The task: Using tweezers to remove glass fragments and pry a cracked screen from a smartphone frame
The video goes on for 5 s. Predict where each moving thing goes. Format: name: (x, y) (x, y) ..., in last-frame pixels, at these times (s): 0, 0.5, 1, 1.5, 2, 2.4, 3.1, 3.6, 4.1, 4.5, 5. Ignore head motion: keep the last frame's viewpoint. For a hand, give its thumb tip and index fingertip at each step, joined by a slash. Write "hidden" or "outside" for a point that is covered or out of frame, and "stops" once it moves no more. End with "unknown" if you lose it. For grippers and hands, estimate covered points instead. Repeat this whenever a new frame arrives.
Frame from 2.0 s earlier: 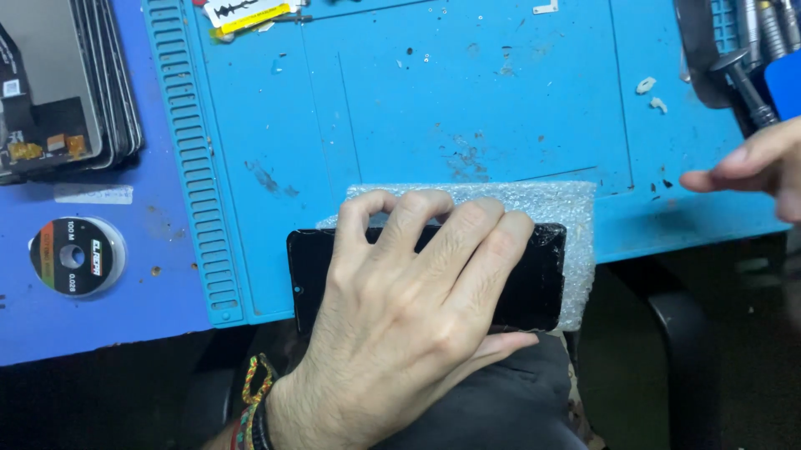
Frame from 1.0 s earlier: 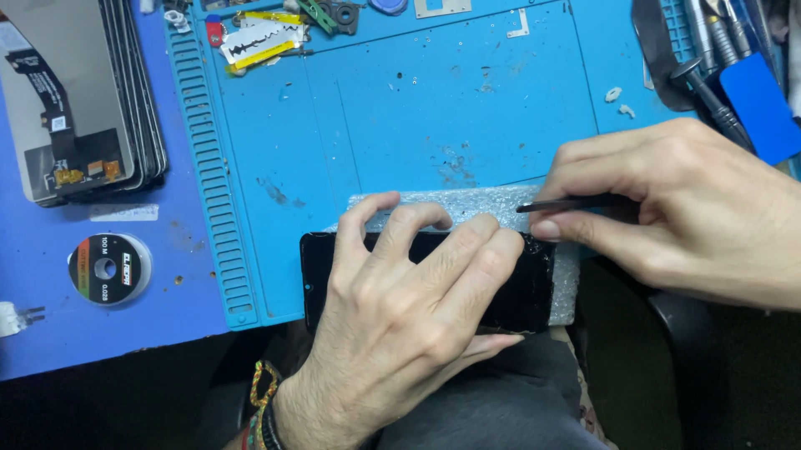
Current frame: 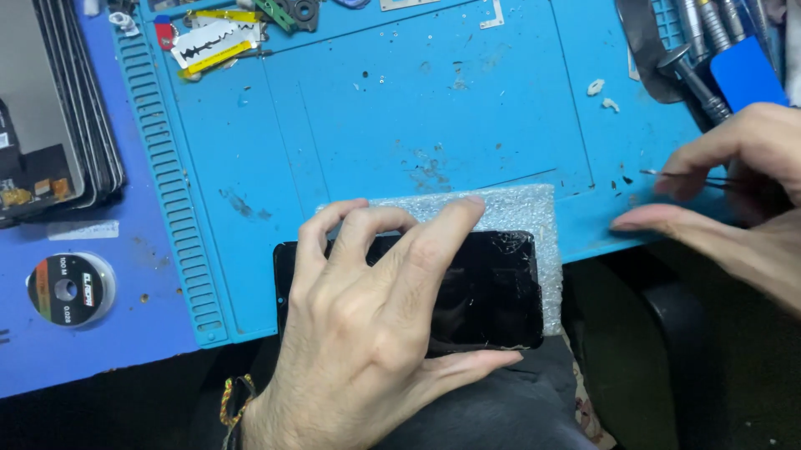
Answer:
black curved tweezers: (732, 184) (727, 188) (587, 198) (618, 194) (647, 179) (672, 165) (604, 181) (595, 179) (606, 175) (608, 180) (605, 183)
black smartphone with cracked screen: (409, 295) (401, 290) (393, 294) (387, 292) (395, 294) (394, 288) (393, 283) (394, 286) (389, 288) (391, 287) (380, 287)
left hand: (534, 351)/(468, 205) (524, 346)/(476, 234) (521, 347)/(473, 229) (516, 346)/(465, 234) (527, 355)/(463, 232) (528, 356)/(462, 228) (527, 309)/(456, 222) (520, 341)/(445, 223) (516, 347)/(445, 224) (521, 344)/(444, 236) (507, 339)/(444, 232)
right hand: (622, 228)/(661, 180) (656, 209)/(630, 170) (517, 219)/(527, 224) (554, 200)/(569, 218) (651, 187)/(623, 176) (637, 180)/(645, 138) (569, 185)/(584, 157) (566, 185)/(578, 157) (568, 180)/(572, 163) (585, 185)/(596, 161) (584, 187)/(594, 164)

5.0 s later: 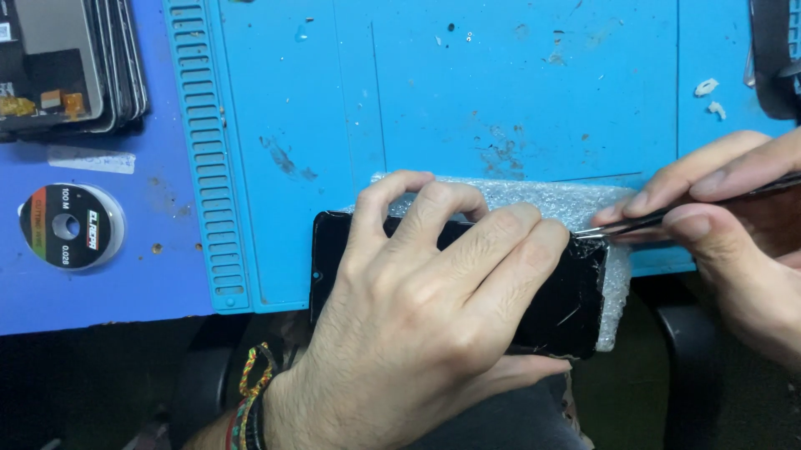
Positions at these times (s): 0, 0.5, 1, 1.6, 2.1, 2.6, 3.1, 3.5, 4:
black curved tweezers: (711, 204) (714, 205) (719, 204) (728, 207) (726, 214) (732, 246) (718, 268) (723, 271) (713, 279)
left hand: (612, 369)/(543, 235) (613, 376)/(543, 237) (617, 380)/(548, 237) (617, 376)/(547, 232) (609, 380)/(555, 230) (610, 374)/(555, 229) (612, 354)/(552, 233) (594, 348)/(569, 212) (609, 347)/(573, 213)
right hand: (687, 205)/(699, 180) (679, 205)/(686, 177) (685, 205)/(695, 180) (699, 204)/(722, 180) (690, 215)/(711, 190) (732, 261)/(752, 232) (692, 269)/(711, 270) (682, 270)/(716, 246) (648, 261)/(628, 245)

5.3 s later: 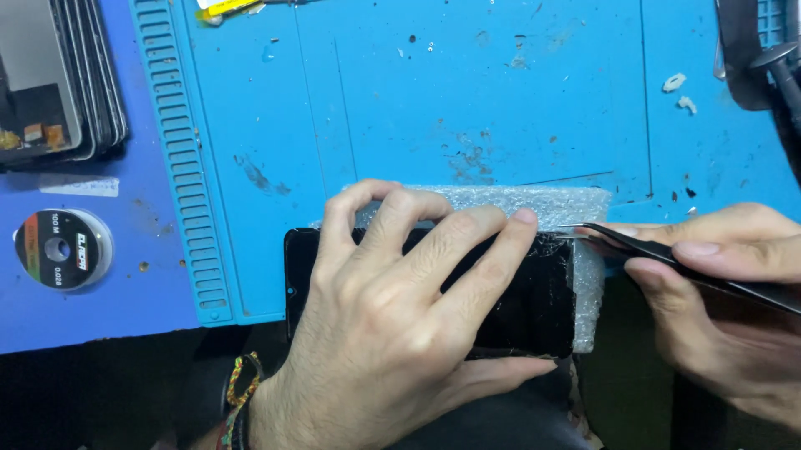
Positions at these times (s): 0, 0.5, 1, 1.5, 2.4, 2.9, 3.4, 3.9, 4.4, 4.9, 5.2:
black curved tweezers: (707, 273) (705, 272) (708, 275) (701, 272) (704, 276) (705, 270) (746, 290) (714, 267) (722, 272) stops
black smartphone with cracked screen: (429, 292) (429, 292) (428, 293) (429, 292) (426, 291) (426, 290) (430, 307) stops
left hand: (574, 359)/(521, 216) (573, 360)/(521, 215) (569, 362)/(521, 218) (565, 362)/(521, 214) (570, 362)/(518, 213) (571, 342)/(515, 224) (582, 380)/(522, 229) (566, 286)/(538, 242) (549, 293)/(534, 246) (562, 290)/(534, 246) (555, 288)/(531, 249)
right hand: (643, 258)/(662, 260) (647, 248)/(649, 252) (643, 253)/(674, 263) (640, 255)/(658, 270) (620, 251)/(603, 236) (645, 255)/(660, 265) (636, 266)/(704, 257) (621, 237)/(659, 269) (627, 230)/(654, 269) (626, 230)/(649, 270) (631, 236)/(661, 262)

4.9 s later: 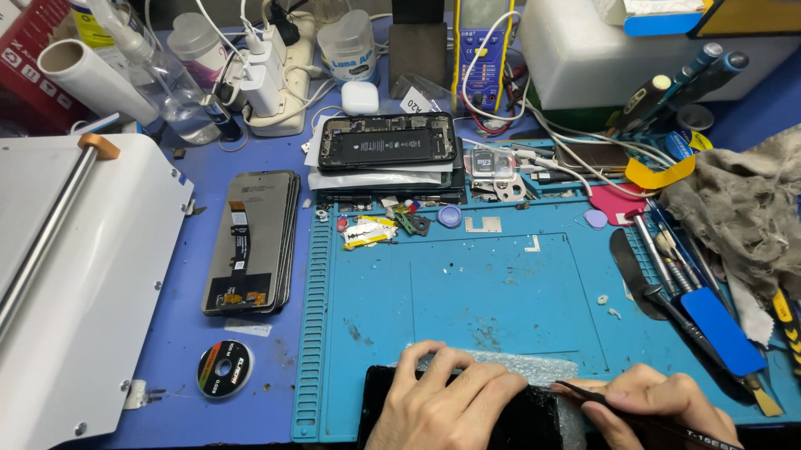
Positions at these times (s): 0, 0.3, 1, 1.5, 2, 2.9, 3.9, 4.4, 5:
black curved tweezers: (648, 418) (647, 416) (666, 426) (663, 431) (663, 430) (667, 433) (656, 427) (656, 421) (667, 426)
left hand: (534, 404)/(522, 385) (530, 401)/(520, 385) outside/(515, 370) outside/(513, 373) outside/(506, 378) outside/(502, 376) outside/(490, 390) outside/(489, 392) outside/(489, 392)
right hand: (585, 386)/(603, 415) (590, 391)/(610, 410) (593, 404)/(622, 398) (590, 407)/(573, 394) (600, 414)/(581, 396) (609, 408)/(603, 417) (601, 401)/(597, 414) (614, 407)/(633, 400) (611, 407)/(597, 391)

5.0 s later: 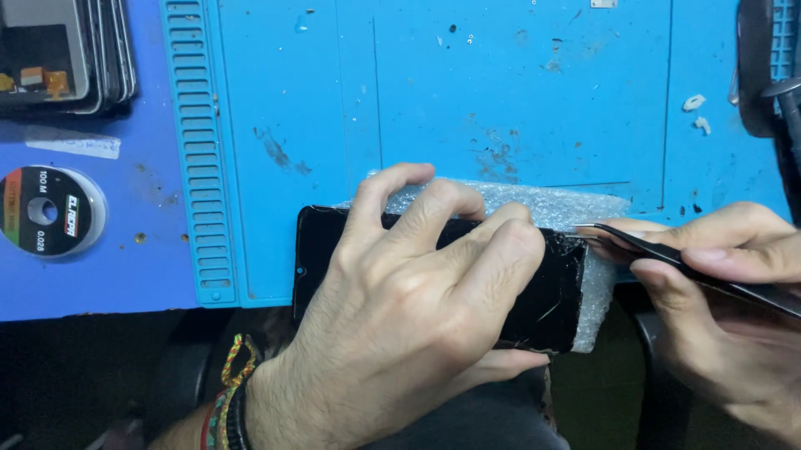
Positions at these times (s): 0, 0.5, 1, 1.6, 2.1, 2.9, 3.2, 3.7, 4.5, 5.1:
black curved tweezers: (711, 276) (716, 271) (714, 269) (722, 262) (718, 269) (713, 277) (717, 267) (709, 276) (706, 281) (712, 277)
left hand: (560, 363)/(511, 254) (582, 363)/(515, 239) (561, 368)/(515, 245) (585, 377)/(501, 273) (589, 350)/(510, 267) (587, 345)/(512, 272) (584, 360)/(511, 267) (583, 347)/(504, 272) (579, 346)/(508, 267) (578, 336)/(503, 271)
right hand: (640, 252)/(621, 230) (654, 251)/(667, 266) (643, 250)/(615, 234) (665, 248)/(717, 243) (650, 245)/(626, 240) (634, 249)/(622, 245) (644, 249)/(619, 233) (629, 246)/(621, 242) (630, 250)/(619, 248) (649, 250)/(630, 248)

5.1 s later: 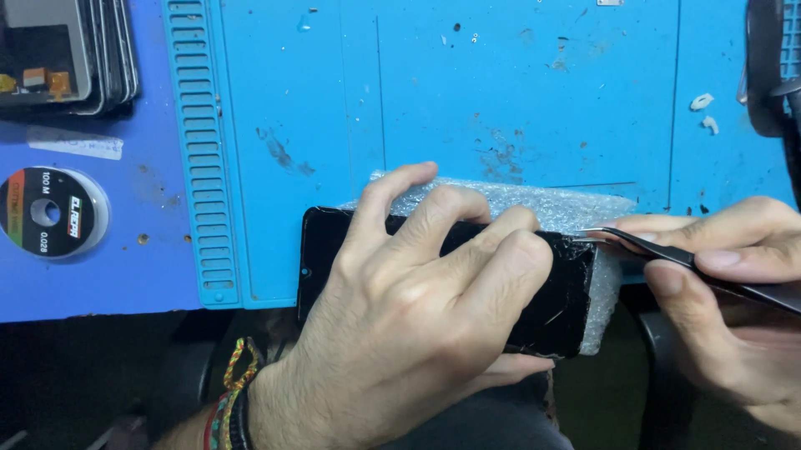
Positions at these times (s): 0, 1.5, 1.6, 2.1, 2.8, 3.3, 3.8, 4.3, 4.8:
black curved tweezers: (718, 278) (730, 269) (731, 276) (730, 276) (720, 270) (722, 265) (714, 273) (722, 265) (740, 261)
left hand: (582, 338)/(507, 273) (604, 369)/(522, 270) (594, 366)/(525, 266) (612, 382)/(547, 241) (593, 358)/(540, 241) (586, 358)/(537, 243) (582, 364)/(530, 251) (582, 367)/(532, 252) (577, 374)/(557, 229)
right hand: (654, 250)/(635, 248) (649, 237)/(627, 232) (656, 248)/(634, 245) (642, 239)/(625, 240) (641, 247)/(628, 244) (649, 245)/(627, 236) (635, 246)/(624, 229) (641, 233)/(624, 230) (666, 247)/(706, 234)

